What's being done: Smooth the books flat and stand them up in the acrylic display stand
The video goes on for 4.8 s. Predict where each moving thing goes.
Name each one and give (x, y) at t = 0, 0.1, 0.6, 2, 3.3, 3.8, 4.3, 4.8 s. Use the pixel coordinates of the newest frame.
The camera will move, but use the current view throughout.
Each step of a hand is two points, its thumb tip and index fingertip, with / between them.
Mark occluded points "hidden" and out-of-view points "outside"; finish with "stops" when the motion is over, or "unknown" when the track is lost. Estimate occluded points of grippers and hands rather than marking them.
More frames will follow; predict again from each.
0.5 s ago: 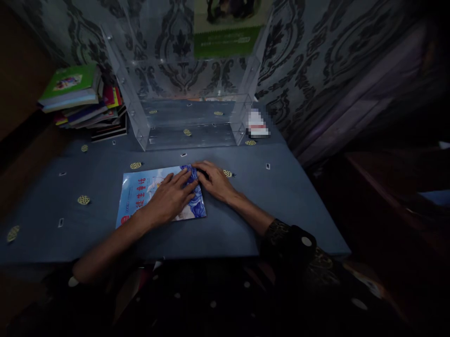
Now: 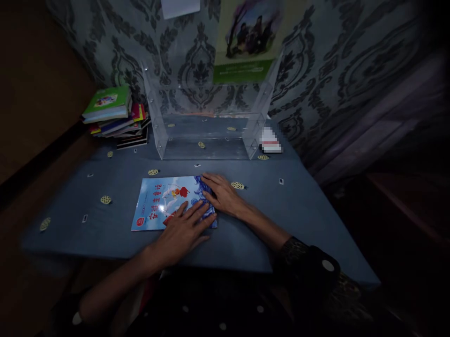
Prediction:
blue fairy-tale paperback: (174, 202) (173, 204) (179, 213) (204, 206) stops
left hand: (209, 235)/(215, 216) (209, 235)/(214, 216) (199, 258)/(212, 241) (230, 186)/(228, 183) (188, 196)/(188, 183) (191, 195)/(195, 184) (199, 193)/(202, 184) (207, 212)/(213, 194)
right hand: (203, 192)/(197, 179) (203, 195)/(198, 182) (214, 219)/(209, 201) (240, 220)/(240, 211) (192, 198)/(190, 182) (199, 203)/(198, 183) (210, 205)/(208, 185) (216, 201)/(215, 183)

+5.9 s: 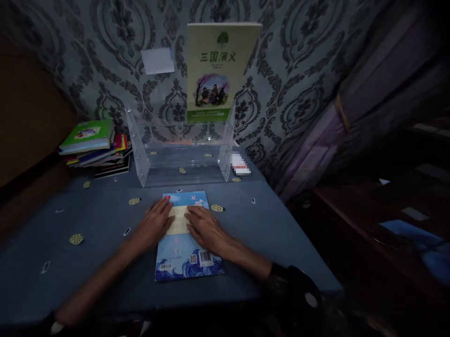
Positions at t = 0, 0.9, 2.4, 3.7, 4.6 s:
blue fairy-tale paperback: (187, 232) (188, 235) (188, 234) (177, 230) (180, 220)
left hand: (172, 217)/(173, 204) (171, 206)/(174, 196) (183, 205)/(184, 194) (194, 208)/(200, 199) (157, 207)/(160, 196)
right hand: (188, 225)/(184, 218) (181, 211)/(178, 198) (196, 206)/(193, 195) (206, 228)/(210, 215) (158, 210)/(156, 198)

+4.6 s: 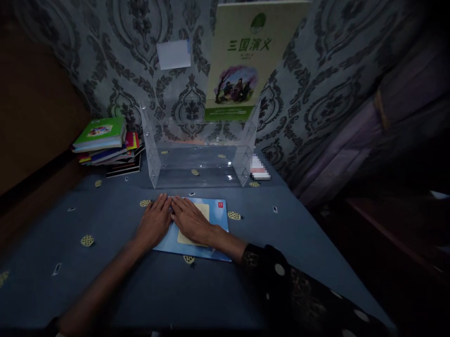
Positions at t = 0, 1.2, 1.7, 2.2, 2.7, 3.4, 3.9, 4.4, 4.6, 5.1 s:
blue fairy-tale paperback: (193, 227) (191, 225) (192, 226) (193, 231) (194, 248) (198, 249) (197, 244) (195, 243) (196, 242) (194, 245)
left hand: (168, 211)/(171, 199) (190, 216)/(189, 200) (175, 215)/(171, 198) (163, 236)/(164, 215) (164, 218)/(167, 209) (164, 220)/(167, 208) (186, 227)/(182, 205) (219, 324)/(224, 266) (217, 317)/(224, 270) (217, 325)/(224, 276)
right hand: (170, 215)/(168, 202) (213, 221)/(210, 205) (213, 221)/(210, 205) (214, 226)/(214, 211) (210, 241)/(205, 241) (189, 207)/(187, 194) (189, 207)/(189, 194) (190, 207)/(189, 193) (192, 215)/(193, 198) (215, 249)/(207, 226)

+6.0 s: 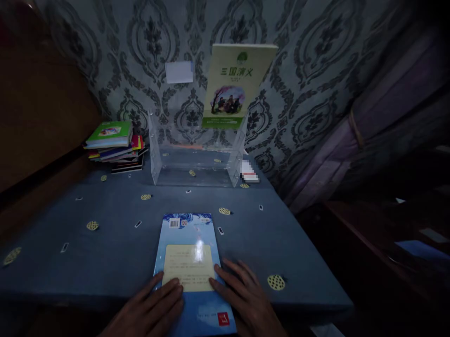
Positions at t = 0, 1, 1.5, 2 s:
blue fairy-tale paperback: (190, 269) (188, 196) (192, 201) (198, 196)
left hand: (166, 331)/(188, 307) (167, 184)/(187, 188) (184, 206)/(181, 203) (183, 201)/(181, 189)
right hand: (227, 305)/(209, 280) (212, 183)/(197, 184) (213, 198)/(208, 189) (219, 197)/(213, 195)

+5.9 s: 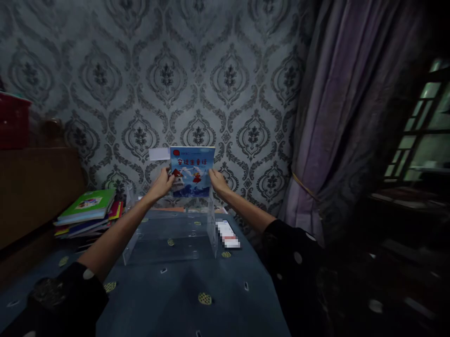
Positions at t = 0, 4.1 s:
left hand: (173, 175)/(171, 169) (87, 205)/(69, 211)

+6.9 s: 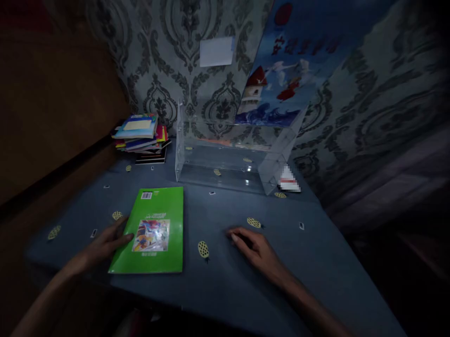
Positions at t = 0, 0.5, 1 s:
bright green book with cartoon picture: (153, 228) (217, 239) (217, 241)
left hand: (133, 234)/(133, 215) (193, 231)/(193, 221) (200, 206)/(203, 196)
right hand: (230, 235)/(223, 236) (245, 219)/(237, 215) (245, 216)/(236, 207)

